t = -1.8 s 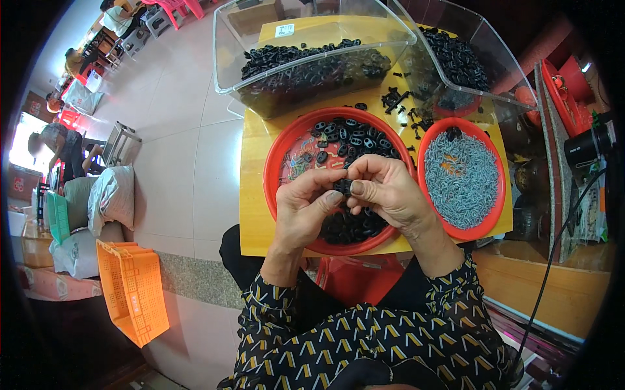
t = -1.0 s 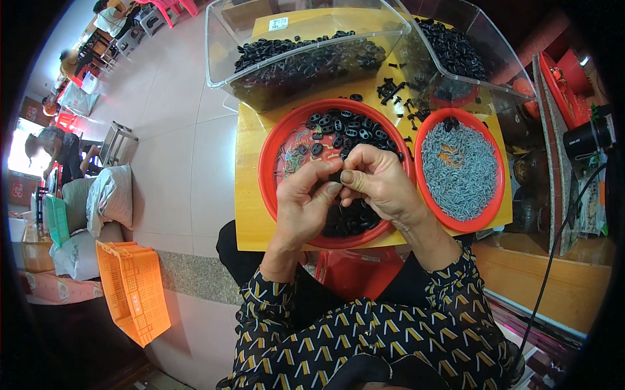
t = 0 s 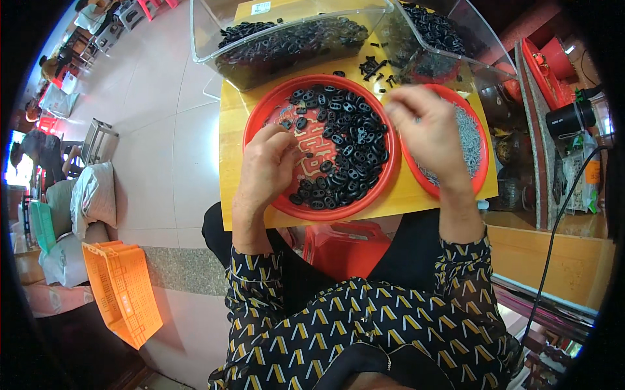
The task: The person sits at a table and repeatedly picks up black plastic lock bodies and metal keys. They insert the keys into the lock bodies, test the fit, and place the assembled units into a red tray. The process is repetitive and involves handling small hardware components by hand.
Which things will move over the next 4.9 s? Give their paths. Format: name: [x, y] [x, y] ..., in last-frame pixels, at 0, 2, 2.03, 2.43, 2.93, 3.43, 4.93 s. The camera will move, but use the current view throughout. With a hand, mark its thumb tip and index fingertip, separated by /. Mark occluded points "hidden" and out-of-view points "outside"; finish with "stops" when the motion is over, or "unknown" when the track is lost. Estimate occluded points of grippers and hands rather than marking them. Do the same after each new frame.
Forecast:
small black plastic plunger: hidden [322, 143] [323, 144] [323, 142] [324, 142] [325, 143] [352, 120]
left hand: [293, 150]/[295, 144] [316, 145]/[317, 137] [316, 145]/[317, 138] [301, 138]/[301, 131] [305, 139]/[302, 125] [314, 145]/[311, 134] [303, 126]/[301, 120]
right hand: [391, 107]/[393, 100] [328, 146]/[323, 131] [328, 147]/[323, 132] [330, 146]/[324, 140] [329, 144]/[324, 137] [328, 146]/[326, 142] [356, 124]/[351, 118]

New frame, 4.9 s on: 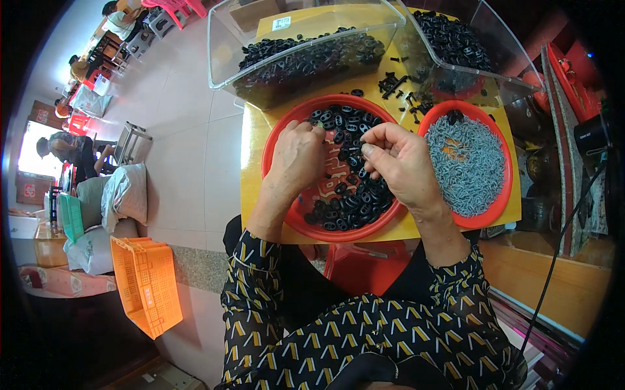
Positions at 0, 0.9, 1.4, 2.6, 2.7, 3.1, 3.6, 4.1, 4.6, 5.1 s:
black oval cord lock body: hidden [348, 153] [343, 157] [346, 159] [345, 159] [330, 155] [337, 154] [345, 154] [335, 157] [328, 169]
small black plastic plunger: [363, 144] hidden hidden hidden hidden hidden hidden [351, 148] [352, 151] [346, 164]
left hand: [320, 146]/[318, 141] [345, 161]/[344, 142] [339, 165]/[339, 148] [341, 166]/[341, 149] [341, 165]/[341, 149] [325, 160]/[327, 143] [329, 153]/[331, 140] [346, 162]/[343, 145] [333, 164]/[333, 144] [328, 176]/[327, 155]
right hand: [367, 148]/[363, 142] [361, 149]/[358, 144] [354, 157]/[351, 156] [357, 158]/[357, 162] [357, 158]/[358, 163] [363, 156]/[363, 161] [367, 150]/[364, 146] [359, 146]/[353, 142] [357, 150]/[353, 145] [351, 164]/[347, 156]

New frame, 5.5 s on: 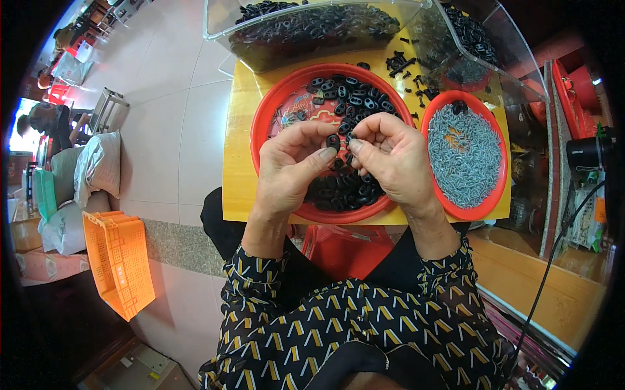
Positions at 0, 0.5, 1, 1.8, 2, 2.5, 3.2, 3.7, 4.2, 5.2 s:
left hand: [336, 150]/[335, 129] [336, 153]/[336, 134] [334, 158]/[340, 139] [340, 158]/[345, 139] [335, 155]/[337, 131] [336, 159]/[338, 131] [290, 130]/[291, 119] [311, 130]/[309, 119] [307, 125]/[309, 115] [329, 143]/[328, 146]
right hand: [353, 143]/[354, 137] [348, 146]/[347, 141] [354, 152]/[346, 142] [352, 149]/[345, 141] [356, 142]/[345, 137] [345, 148]/[342, 152] [359, 156]/[357, 151] [354, 160]/[349, 154] [354, 155]/[347, 149] [340, 149]/[340, 145]

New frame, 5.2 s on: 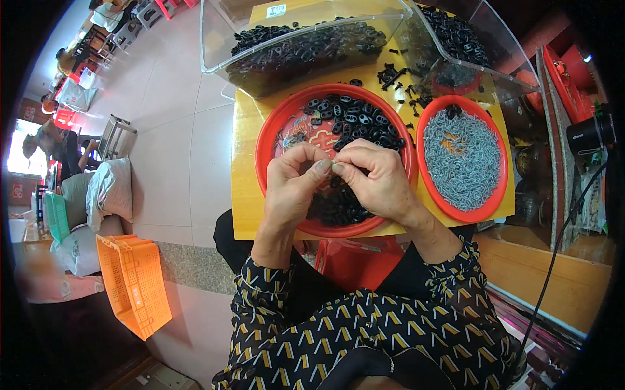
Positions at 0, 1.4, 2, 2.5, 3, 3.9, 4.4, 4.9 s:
black oval cord lock body: hidden hidden hidden hidden hidden [334, 162] [331, 164] [320, 159]
small black plastic plunger: hidden [338, 160] [337, 162] [365, 138] [360, 140] [348, 152] [344, 155] [344, 157]
left hand: [328, 161]/[327, 164] [323, 161]/[317, 141] [327, 164]/[321, 150] [300, 156]/[300, 149] [333, 183]/[339, 173] [333, 170]/[330, 152] [333, 170]/[331, 157] [322, 161]/[319, 150]
right hand: [338, 166]/[338, 163] [342, 164]/[341, 162] [340, 165]/[339, 168] [367, 138]/[367, 139] [365, 143]/[361, 138] [355, 154]/[347, 149] [351, 157]/[345, 150] [351, 157]/[346, 150]

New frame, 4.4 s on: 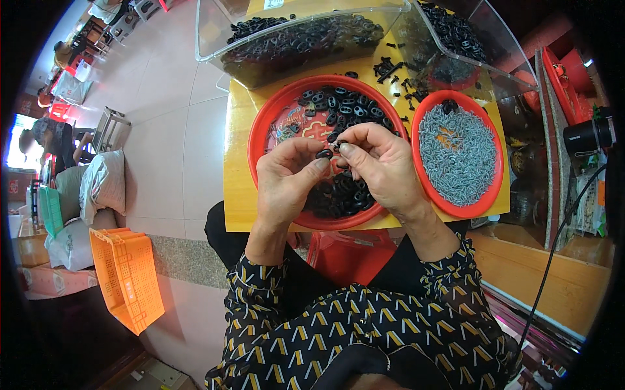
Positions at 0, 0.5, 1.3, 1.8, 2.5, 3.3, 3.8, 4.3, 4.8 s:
left hand: [327, 161]/[325, 148] [315, 151]/[313, 140] [327, 162]/[325, 141] [330, 163]/[328, 144] [330, 168]/[330, 149] [330, 164]/[330, 144] [327, 164]/[324, 138] [295, 151]/[298, 141] [294, 154]/[300, 144]
right hand: [345, 148]/[339, 141] [345, 148]/[340, 141] [345, 155]/[344, 154] [346, 157]/[344, 155] [343, 160]/[339, 153] [342, 156]/[337, 154] [339, 155]/[338, 161] [358, 134]/[357, 131] [348, 164]/[345, 158]

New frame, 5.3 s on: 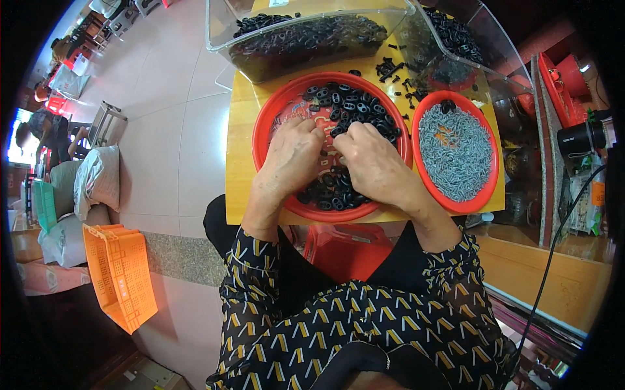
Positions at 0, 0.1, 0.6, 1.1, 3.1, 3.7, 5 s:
black oval cord lock body: hidden hidden hidden hidden hidden [345, 117] [333, 141]
small black plastic plunger: hidden hidden [337, 150] [335, 146] [363, 120] [362, 122] [349, 146]
left hand: [323, 154]/[319, 143] [321, 153]/[317, 139] [330, 147]/[335, 139] [323, 144]/[323, 139] [325, 103]/[328, 89] [343, 118]/[342, 107] [332, 150]/[333, 130]
right hand: [350, 156]/[347, 149] [351, 148]/[350, 144] [344, 149]/[338, 142] [340, 144]/[336, 140] [367, 121]/[361, 115] [369, 121]/[363, 115] [353, 147]/[351, 141]

